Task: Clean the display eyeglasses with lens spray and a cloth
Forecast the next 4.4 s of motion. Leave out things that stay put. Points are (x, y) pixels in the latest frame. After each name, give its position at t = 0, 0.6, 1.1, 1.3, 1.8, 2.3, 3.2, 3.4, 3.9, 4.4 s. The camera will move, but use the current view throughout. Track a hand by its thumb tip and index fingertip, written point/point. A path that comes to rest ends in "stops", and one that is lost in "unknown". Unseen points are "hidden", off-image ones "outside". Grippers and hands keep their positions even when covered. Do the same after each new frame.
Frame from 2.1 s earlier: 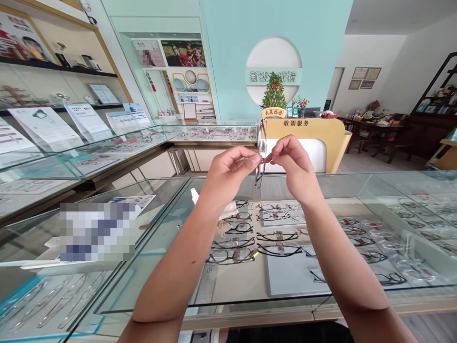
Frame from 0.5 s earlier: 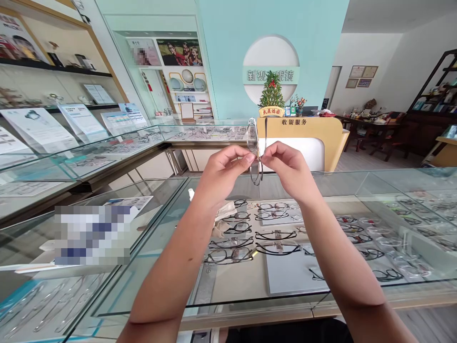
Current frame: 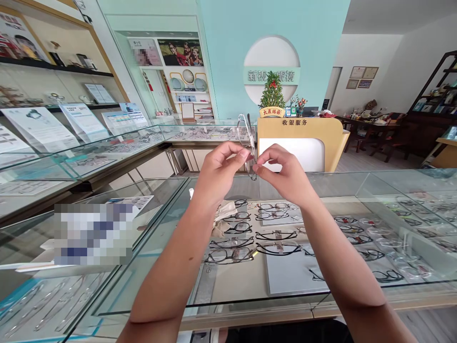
thin metal-framed eyeglasses: (249, 151) (247, 157) (254, 155) (251, 157) (257, 161) (259, 162) (257, 161) (257, 161) (257, 163) (275, 183)
left hand: (252, 149)/(246, 157) (253, 156)/(241, 165) (259, 154)/(249, 162) (257, 157)/(248, 165) (261, 160)/(252, 167) (263, 161)/(255, 167) (260, 161)/(253, 167) (261, 162)/(253, 167) (236, 156)/(226, 154) (208, 200)/(196, 193)
right hand: (256, 167)/(259, 170) (298, 137)/(298, 138) (260, 169)/(251, 170) (270, 162)/(268, 152) (253, 168)/(256, 159) (251, 173)/(250, 167) (253, 171)/(252, 169) (253, 169)/(254, 170) (256, 170)/(257, 172) (272, 188)/(271, 190)

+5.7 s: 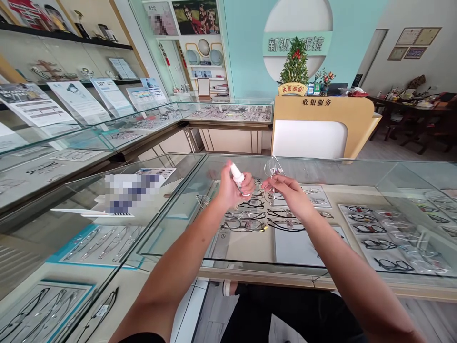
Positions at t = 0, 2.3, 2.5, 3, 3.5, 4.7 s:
thin metal-framed eyeglasses: (272, 180) (278, 175) (278, 175) (278, 174) stops
small white spray bottle: (237, 176) (218, 169) (215, 172) (212, 171) (213, 174) (213, 174)
beige cleaning cloth: (235, 191) (235, 191) (235, 191) (235, 191) (237, 190) (246, 186)
left hand: (228, 155)/(240, 184) (223, 174)/(220, 172) (221, 178)/(217, 174) (218, 170)/(205, 158) (236, 193)/(237, 190) (248, 165)/(247, 168)
right hand: (268, 180)/(263, 187) (278, 174)/(272, 178) (278, 174)/(271, 178) (279, 174)/(273, 179) (280, 173)/(274, 178) (281, 171)/(275, 178)

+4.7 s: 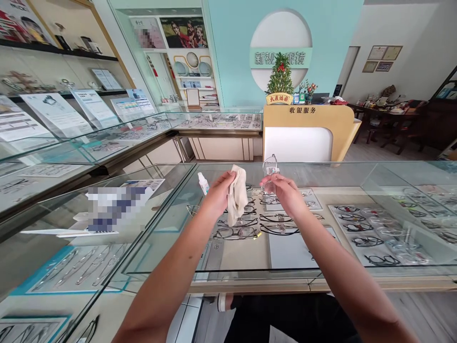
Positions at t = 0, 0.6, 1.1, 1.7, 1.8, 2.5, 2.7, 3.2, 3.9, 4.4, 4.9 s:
thin metal-framed eyeglasses: (270, 178) (269, 178) (270, 175) (262, 179) (262, 179) (262, 179) (263, 179) (260, 180) (247, 172) (247, 172) (258, 177)
beige cleaning cloth: (237, 193) (249, 199) (259, 199) (257, 202) (257, 202) (257, 203) (257, 203) (257, 203) (245, 195) (247, 193) (255, 197)
left hand: (239, 173)/(238, 176) (259, 185)/(260, 188) (259, 186)/(261, 191) (259, 187)/(260, 194) (260, 188)/(260, 194) (265, 196)/(262, 194) (266, 195)/(265, 195) (264, 189)/(261, 193) (255, 182)/(250, 187) (255, 182)/(250, 188) (259, 186)/(258, 193)
right hand: (271, 177)/(265, 184) (267, 180)/(261, 186) (270, 177)/(263, 181) (262, 182)/(251, 182) (261, 183)/(250, 183) (260, 184)/(249, 185) (261, 183)/(251, 185) (260, 183)/(246, 184) (259, 186)/(260, 179) (255, 190)/(262, 189) (262, 181)/(258, 181)

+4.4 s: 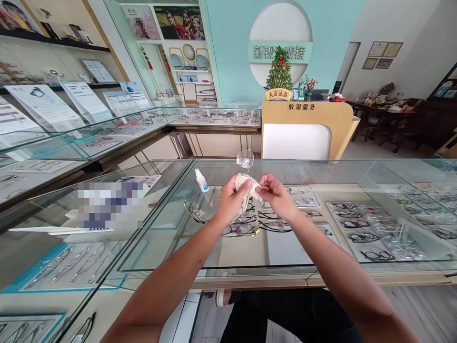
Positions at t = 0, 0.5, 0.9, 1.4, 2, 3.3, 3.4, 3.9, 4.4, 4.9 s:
thin metal-framed eyeglasses: (245, 169) (256, 174) (258, 176) (261, 175) (256, 189) (251, 192) (252, 191) (257, 191) (251, 195) (254, 191)
beige cleaning cloth: (245, 191) (253, 194) (252, 198) (242, 193) (244, 194) (241, 193) (241, 192) (244, 191) stops
left hand: (253, 179)/(248, 185) (257, 183)/(256, 190) (257, 183)/(256, 191) (238, 169)/(241, 180) (244, 173)/(248, 183) (246, 174)/(245, 184) (244, 173)/(245, 182) (249, 181)/(250, 174) (249, 177)/(246, 185) (253, 183)/(253, 176)
right hand: (254, 187)/(260, 187) (260, 178)/(257, 178) (257, 182)/(254, 185) (265, 177)/(263, 183) (252, 191)/(251, 194) (246, 195)/(246, 200) (247, 193)/(248, 199) (252, 189)/(252, 194) (246, 196)/(245, 201) (254, 188)/(252, 193)

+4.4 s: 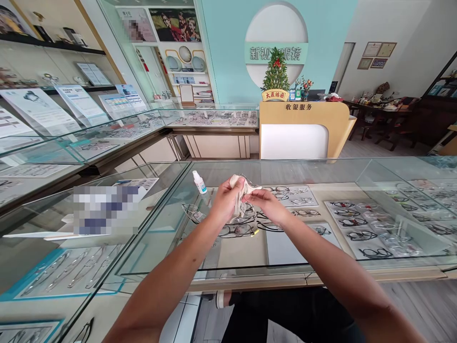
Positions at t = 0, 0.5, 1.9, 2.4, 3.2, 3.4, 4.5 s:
thin metal-framed eyeglasses: (249, 195) (252, 191) (250, 195) (261, 179) stops
left hand: (246, 178)/(243, 186) (250, 184)/(251, 176) (245, 178)/(246, 186) (231, 168)/(233, 173) (225, 167)/(233, 170) (226, 172)/(235, 167) (249, 180)/(250, 182)
right hand: (243, 196)/(243, 202) (251, 189)/(250, 194) (244, 196)/(245, 203) (262, 178)/(263, 185) (262, 178)/(263, 184) (257, 183)/(258, 189) (261, 184)/(261, 188)

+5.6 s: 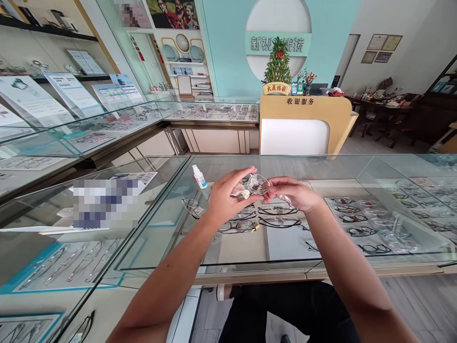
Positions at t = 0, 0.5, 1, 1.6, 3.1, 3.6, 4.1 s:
thin metal-framed eyeglasses: (257, 185) (255, 179) (248, 167) (255, 115) (265, 102) stops
beige cleaning cloth: (241, 191) (230, 186) (221, 179) (199, 137) (209, 132) (211, 134) (212, 135)
left hand: (263, 199)/(255, 170) (255, 188)/(238, 166) (245, 174)/(223, 160) (249, 138)/(200, 101) (245, 124)/(209, 86) (246, 125)/(210, 92) (247, 125)/(210, 93)
right hand: (268, 190)/(270, 195) (278, 166)/(270, 174) (265, 179)/(268, 164) (275, 143)/(285, 118) (286, 128)/(299, 95) stops

